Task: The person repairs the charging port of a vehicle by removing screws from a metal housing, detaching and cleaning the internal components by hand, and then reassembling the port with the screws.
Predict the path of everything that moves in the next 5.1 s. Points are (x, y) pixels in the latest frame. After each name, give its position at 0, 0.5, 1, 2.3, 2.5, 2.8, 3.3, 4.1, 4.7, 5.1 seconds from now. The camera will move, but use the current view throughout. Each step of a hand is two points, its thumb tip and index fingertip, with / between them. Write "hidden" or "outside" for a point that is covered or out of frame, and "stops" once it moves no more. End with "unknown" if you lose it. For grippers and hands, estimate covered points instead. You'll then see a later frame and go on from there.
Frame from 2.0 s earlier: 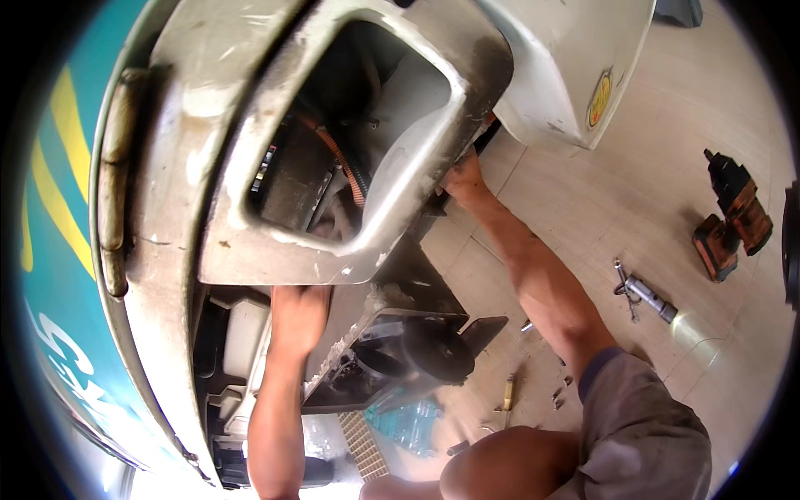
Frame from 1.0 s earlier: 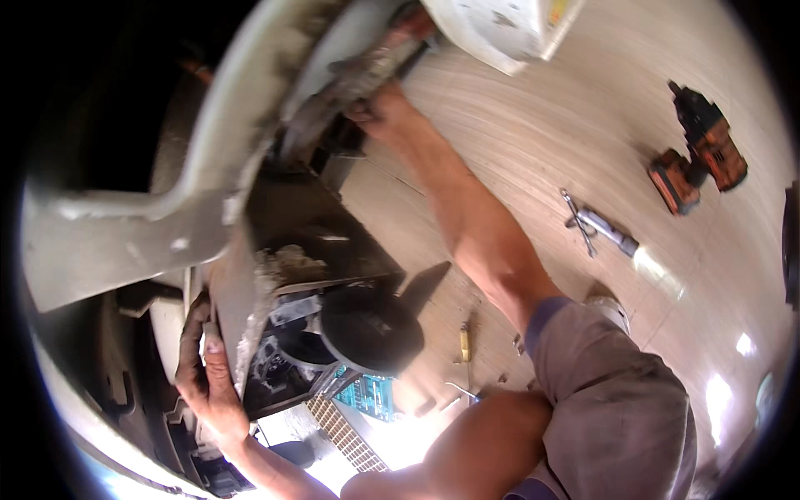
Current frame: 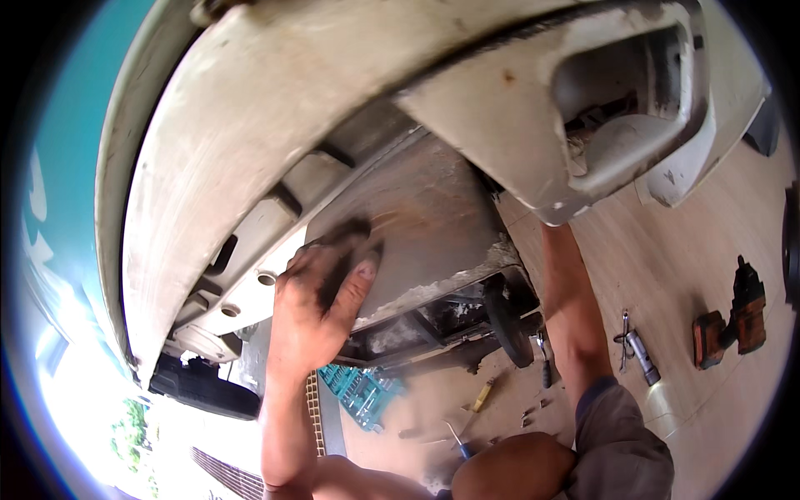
left hand: (372, 267)/(356, 239) (311, 296)/(307, 287) (306, 294)/(312, 285) (294, 294)/(308, 287) (293, 295)/(312, 289) (283, 301)/(306, 293) (280, 305)/(301, 289) (290, 304)/(252, 284) (297, 308)/(271, 285) (296, 302)/(282, 288)
right hand: (538, 134)/(536, 121) (537, 130)/(533, 117) (558, 148)/(553, 135) (572, 157)/(564, 148) (574, 154)/(566, 144) (564, 142)/(555, 133) (541, 143)/(534, 133) (472, 166)/(468, 165) (471, 166)/(464, 160) (472, 167)/(469, 153)

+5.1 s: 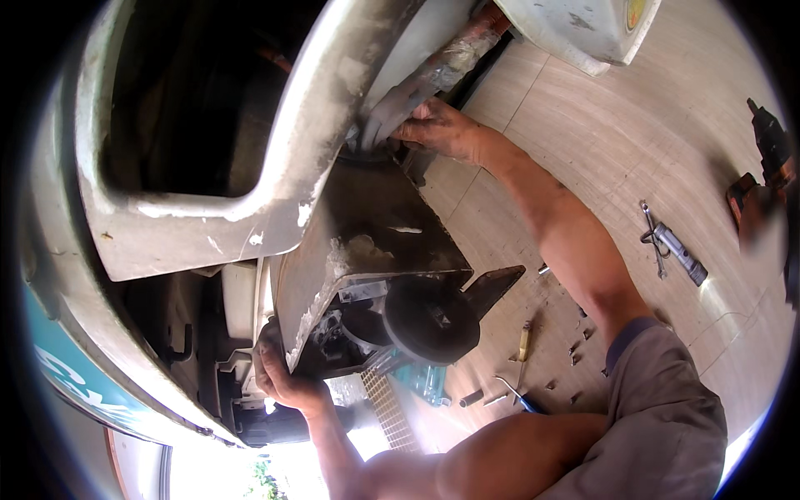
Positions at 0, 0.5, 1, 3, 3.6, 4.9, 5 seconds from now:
left hand: (288, 335)/(274, 327) (294, 338)/(270, 325) (265, 346)/(272, 323) (289, 334)/(298, 313) (276, 338)/(293, 321) (286, 334)/(300, 324) (286, 336)/(300, 326)
right hand: (385, 133)/(382, 119) (389, 132)/(379, 119) (414, 133)/(393, 120) (461, 116)/(448, 115) (448, 126)/(447, 120) (455, 120)/(454, 121) (456, 119)/(455, 121)

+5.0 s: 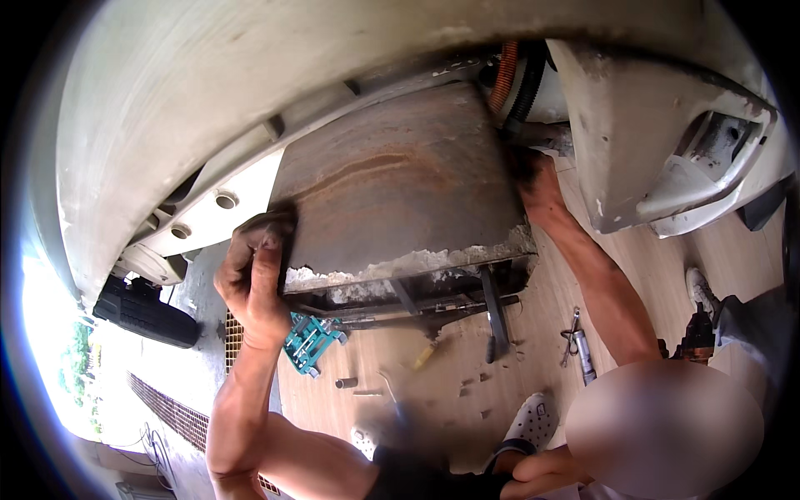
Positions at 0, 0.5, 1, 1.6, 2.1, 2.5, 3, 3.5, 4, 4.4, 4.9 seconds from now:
small round black port cap: (405, 296) (405, 296) (405, 296) (405, 296) (405, 296) (405, 296) (405, 296) (392, 286) (376, 277) (360, 251) (380, 282)
L-shaped steel socket wrench: hidden (514, 209) (509, 325) (499, 395) (474, 424) (528, 403) (554, 445) stops
left hand: (268, 239)/(282, 237) (278, 249)/(280, 232) (314, 290)/(312, 224) (277, 283)/(300, 233) (312, 235)/(328, 217) (305, 232)/(315, 224) (266, 227)/(284, 204) (334, 303)/(302, 266) (347, 312)/(314, 278) (351, 299)/(311, 255) (358, 296)/(317, 250)
right hand: (510, 160)/(505, 159) (508, 156)/(503, 157) (551, 243)/(548, 245) (509, 406)/(516, 401) (486, 430)/(490, 429) (534, 422)/(538, 416) (451, 323)/(472, 298) (394, 295)/(410, 293) (383, 308)/(397, 294) (359, 275)/(386, 266) (428, 328)/(456, 309)

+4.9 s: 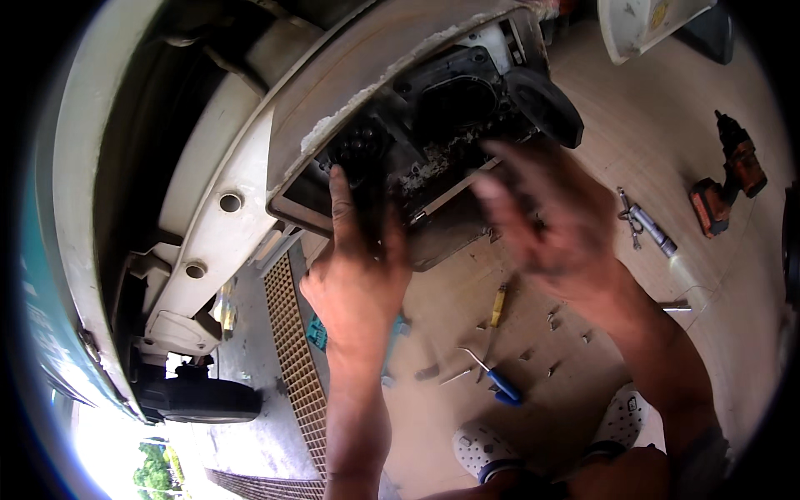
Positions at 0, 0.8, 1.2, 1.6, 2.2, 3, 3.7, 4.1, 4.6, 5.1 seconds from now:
large round black port cap: (545, 106) (528, 98) (529, 89) (519, 86) (507, 68) (499, 67) (511, 70) (509, 69) (515, 71) (524, 95)
small round black port cap: (398, 127) (398, 127) (383, 143) (387, 133) stops
left hand: (390, 210)/(327, 169) (527, 184)/(472, 123) (502, 169)/(412, 119) (491, 150)/(427, 112) (482, 140)/(427, 102) (476, 135)/(424, 107) (473, 141)/(421, 103) (466, 141)/(422, 89) (475, 140)/(427, 98) (486, 209)/(440, 155)
right hand: (480, 186)/(497, 146) (518, 108)/(548, 124) (516, 96)/(545, 108) (517, 102)/(544, 117) (519, 106)/(525, 105) (514, 109)/(523, 106) (507, 80)/(533, 100) (509, 79)/(535, 96) (513, 81)/(537, 98) (520, 104)/(542, 76)

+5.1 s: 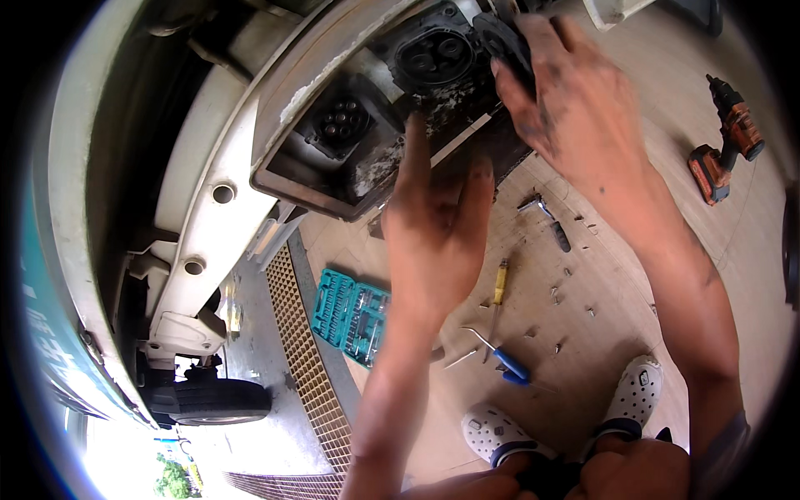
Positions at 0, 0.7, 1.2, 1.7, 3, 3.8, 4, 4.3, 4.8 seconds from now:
small round black port cap: (378, 102) (393, 72) (391, 73) (371, 78) (396, 87) (393, 89) (391, 91) (391, 95) hidden
left hand: (478, 171)/(428, 121) (407, 195)/(361, 142) (403, 178)/(359, 129) (397, 176)/(348, 120) (388, 186)/(330, 124) (390, 178)/(333, 120) (397, 176)/(361, 121) (440, 229)/(375, 176) (486, 287)/(485, 279)
right hand: (504, 62)/(524, 33) (402, 90)/(438, 90) (387, 96)/(409, 84) (376, 103)/(398, 100) (423, 113)/(443, 121) (421, 117)/(437, 120) (419, 119)/(433, 121) (424, 143)/(424, 105) (595, 219)/(596, 211)

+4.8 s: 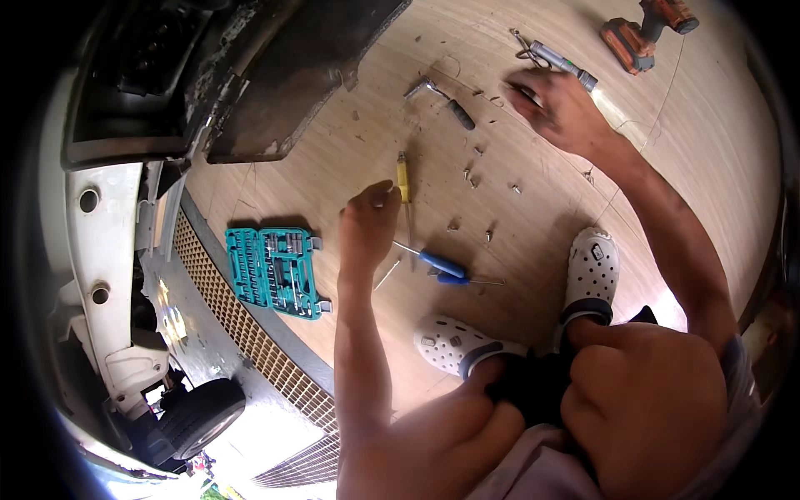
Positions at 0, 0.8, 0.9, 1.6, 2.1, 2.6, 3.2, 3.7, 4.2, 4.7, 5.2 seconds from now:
black-handled ratchet wrench: (449, 104) (449, 104) (449, 104) (449, 104) (449, 104) (449, 104) (448, 92) (475, 167) (505, 280) (507, 274) (546, 256)
small steel ratchet socket: (414, 90) (414, 90) (414, 90) (414, 90) (414, 90) (414, 90) (419, 91) (450, 163) (487, 273) (372, 320) (285, 296)
small metal screw: (468, 172) hidden hidden (344, 234) (324, 252) hidden hidden hidden (478, 232) (336, 297) hidden
left hand: (391, 187)/(389, 180) (471, 177)/(464, 171) (472, 177)/(465, 173) (342, 239)/(345, 240) (329, 254)/(346, 256) (332, 250)/(347, 247) (364, 228)/(374, 231) (408, 199)/(401, 196) (482, 253)/(480, 239) (351, 298)/(366, 297) (289, 291)/(289, 291)
right hand: (502, 85)/(502, 76) (525, 138)/(526, 139) (526, 138)/(526, 139) (469, 190)/(477, 188) (443, 262)/(453, 251) (437, 184)/(426, 174) (455, 105)/(452, 96) (446, 175)/(451, 156) (492, 267)/(501, 287) (506, 271)/(515, 269) (546, 261)/(547, 242)

